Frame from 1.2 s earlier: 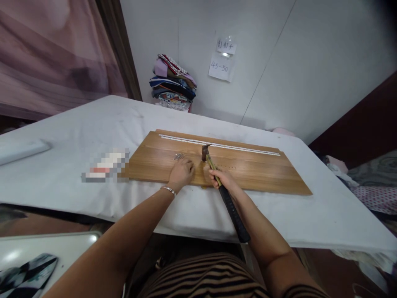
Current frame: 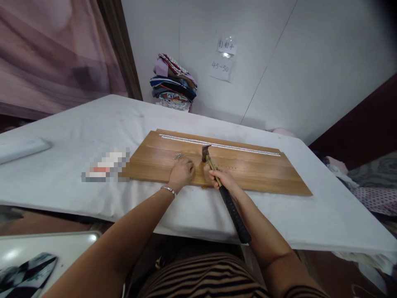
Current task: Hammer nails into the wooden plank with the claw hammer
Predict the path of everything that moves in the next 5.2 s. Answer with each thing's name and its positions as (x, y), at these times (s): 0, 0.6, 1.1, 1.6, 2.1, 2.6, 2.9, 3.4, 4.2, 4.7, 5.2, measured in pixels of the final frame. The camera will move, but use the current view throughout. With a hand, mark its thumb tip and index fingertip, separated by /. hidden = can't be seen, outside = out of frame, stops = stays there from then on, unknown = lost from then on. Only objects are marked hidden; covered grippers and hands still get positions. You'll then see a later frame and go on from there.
claw hammer with black and yellow handle: (223, 190) (224, 189) (224, 190) (224, 190) (225, 190) (199, 181) (172, 187) (172, 193) (177, 192) stops
right hand: (207, 171)/(212, 175) (209, 172)/(212, 173) (208, 172)/(211, 174) (209, 173)/(212, 174) (207, 169)/(213, 174) (194, 157)/(195, 164) (209, 169)/(207, 167) (255, 162)/(257, 162) (253, 162)/(255, 163) stops

